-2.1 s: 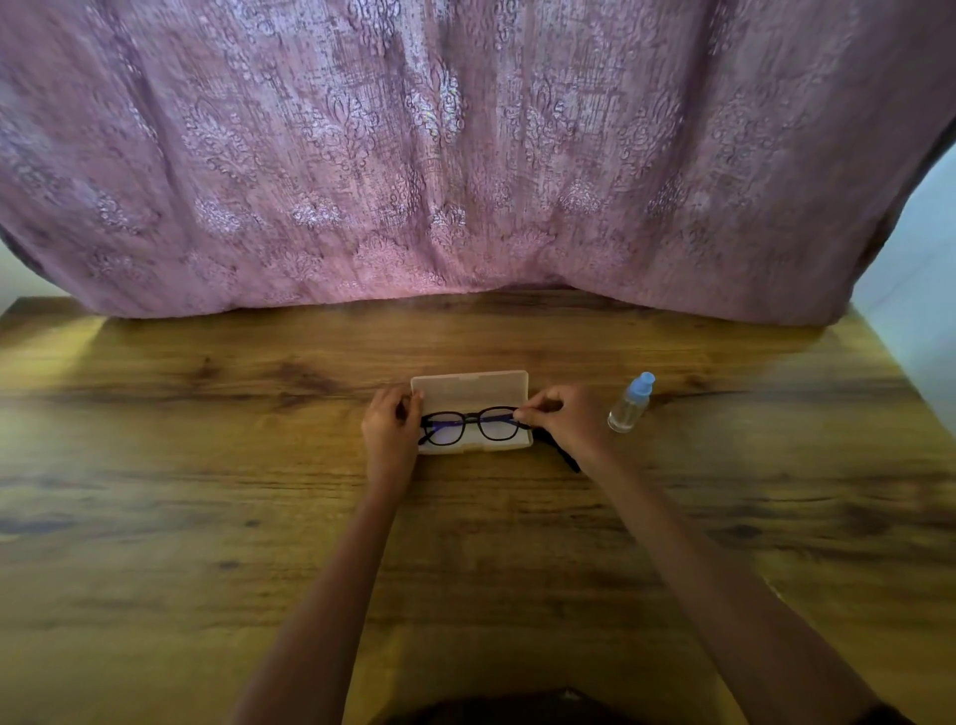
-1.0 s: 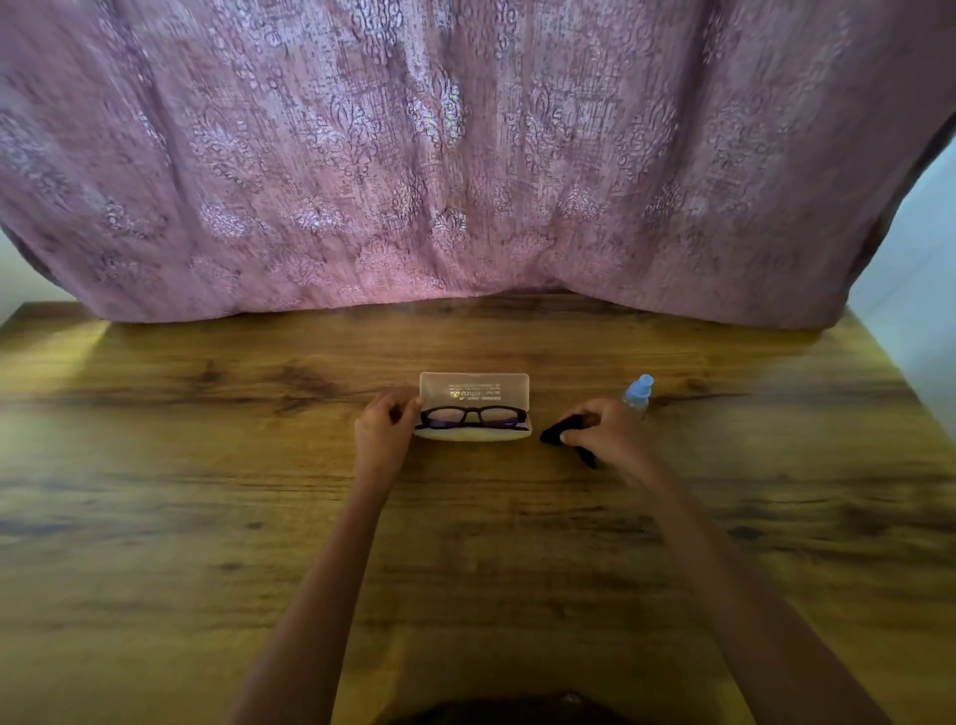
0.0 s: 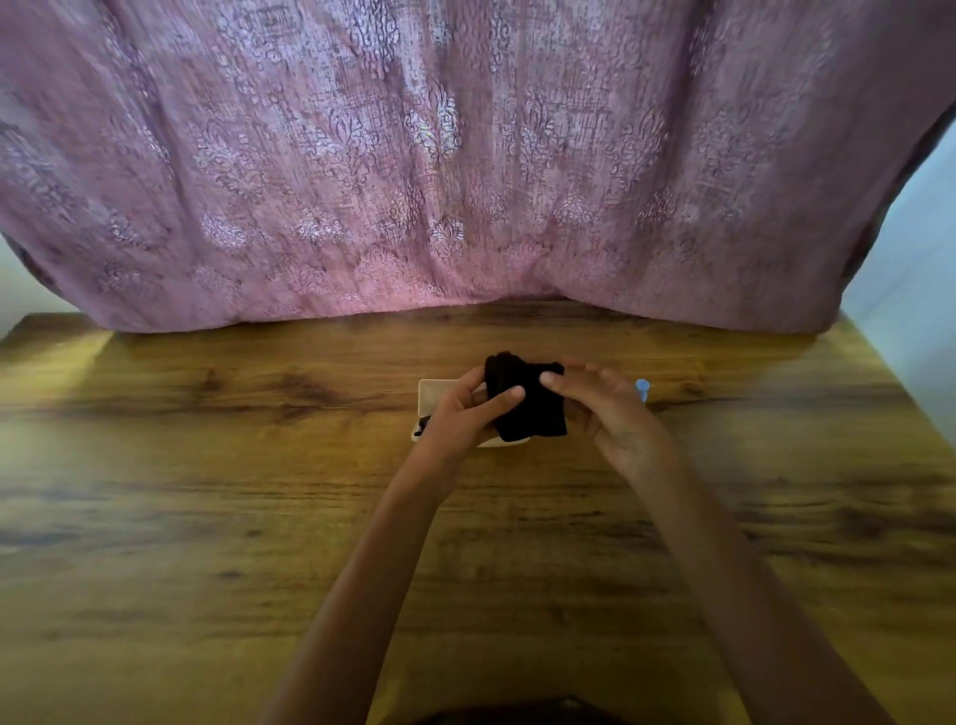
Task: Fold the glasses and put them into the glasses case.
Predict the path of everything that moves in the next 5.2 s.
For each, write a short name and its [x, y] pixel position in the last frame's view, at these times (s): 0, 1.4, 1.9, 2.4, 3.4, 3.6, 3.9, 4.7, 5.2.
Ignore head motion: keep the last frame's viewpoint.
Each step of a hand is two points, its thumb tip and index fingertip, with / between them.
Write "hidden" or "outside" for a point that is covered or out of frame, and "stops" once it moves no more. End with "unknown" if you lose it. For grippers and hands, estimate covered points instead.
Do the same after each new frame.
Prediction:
translucent plastic glasses case: [453, 405] [453, 405] [453, 405] [453, 405] [453, 405] [453, 405] [453, 405] [453, 405] [473, 417]
black cleaning cloth: [524, 398] [513, 415] [513, 406] [519, 399] [505, 414] [504, 419] [501, 413] [523, 409] [495, 423]
left hand: [522, 387]/[523, 365] [500, 402]/[497, 380] [504, 394]/[513, 384] [502, 388]/[520, 389] [483, 392]/[502, 389] [492, 386]/[500, 392] [493, 407]/[485, 382] [430, 393]/[408, 384] [432, 415]/[427, 413]
right hand: [544, 377]/[554, 364] [542, 406]/[534, 405] [532, 391]/[540, 366] [532, 378]/[517, 378] [520, 404]/[512, 394] [523, 408]/[508, 404] [505, 402]/[506, 392] [530, 403]/[532, 391] [503, 414]/[511, 403]

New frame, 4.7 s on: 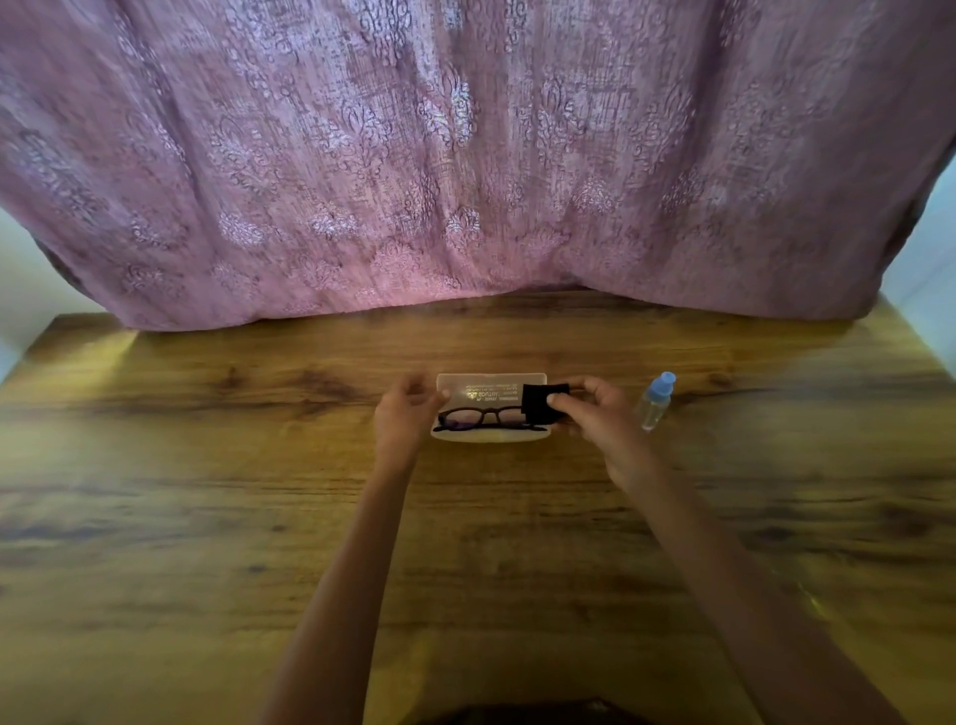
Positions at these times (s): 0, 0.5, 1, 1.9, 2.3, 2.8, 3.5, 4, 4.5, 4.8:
translucent plastic glasses case: [491, 407] [500, 419] [497, 423] [503, 422] [502, 428] [505, 430] [506, 431] [513, 388] [511, 378] [517, 378]
black cleaning cloth: [544, 404] [515, 418] [514, 428] [518, 426] hidden hidden hidden hidden hidden hidden
left hand: [449, 387]/[426, 378] [450, 409]/[446, 408] [453, 409]/[451, 401] [493, 445]/[461, 391] [483, 454]/[467, 401] [474, 451]/[480, 409] [482, 458]/[480, 412] [482, 410]/[470, 364] [483, 401]/[459, 353] [483, 400]/[461, 354]
right hand: [551, 397]/[552, 385] [523, 409]/[531, 397] [510, 427]/[509, 403] [528, 465]/[527, 373] [535, 453]/[528, 404] [548, 456]/[532, 415] [536, 459]/[526, 413] [546, 407]/[538, 358] [543, 399]/[537, 351] [557, 364]/[559, 343]

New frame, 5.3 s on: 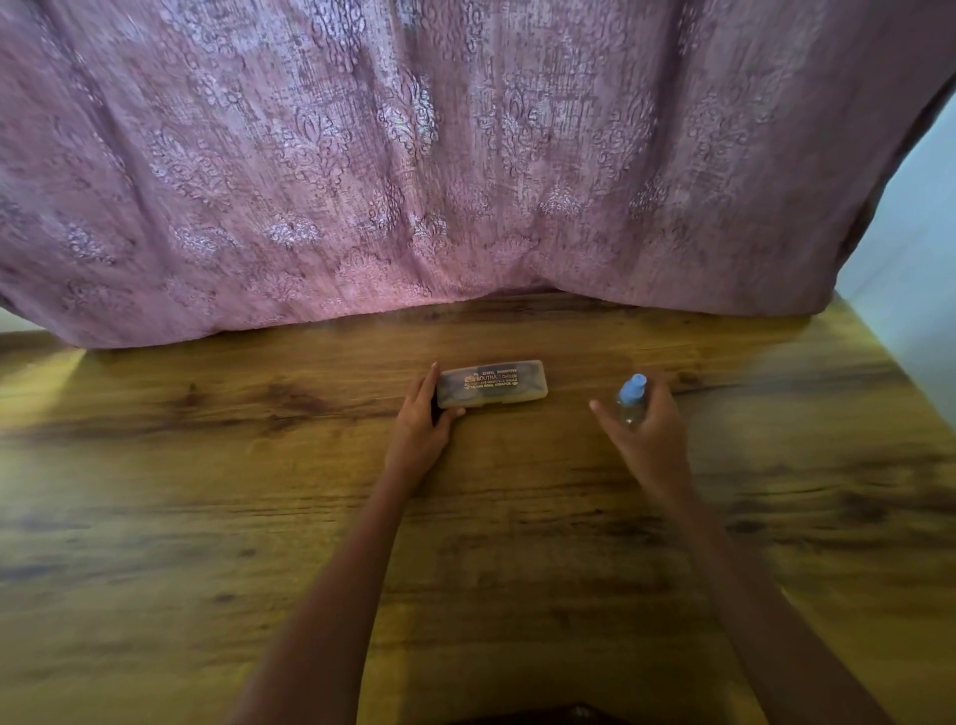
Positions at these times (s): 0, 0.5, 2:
small clear spray bottle with blue cap: [630, 401] [609, 391] [573, 371]
right hand: [592, 404]/[629, 378] [586, 410]/[599, 402] [558, 399]/[578, 370]

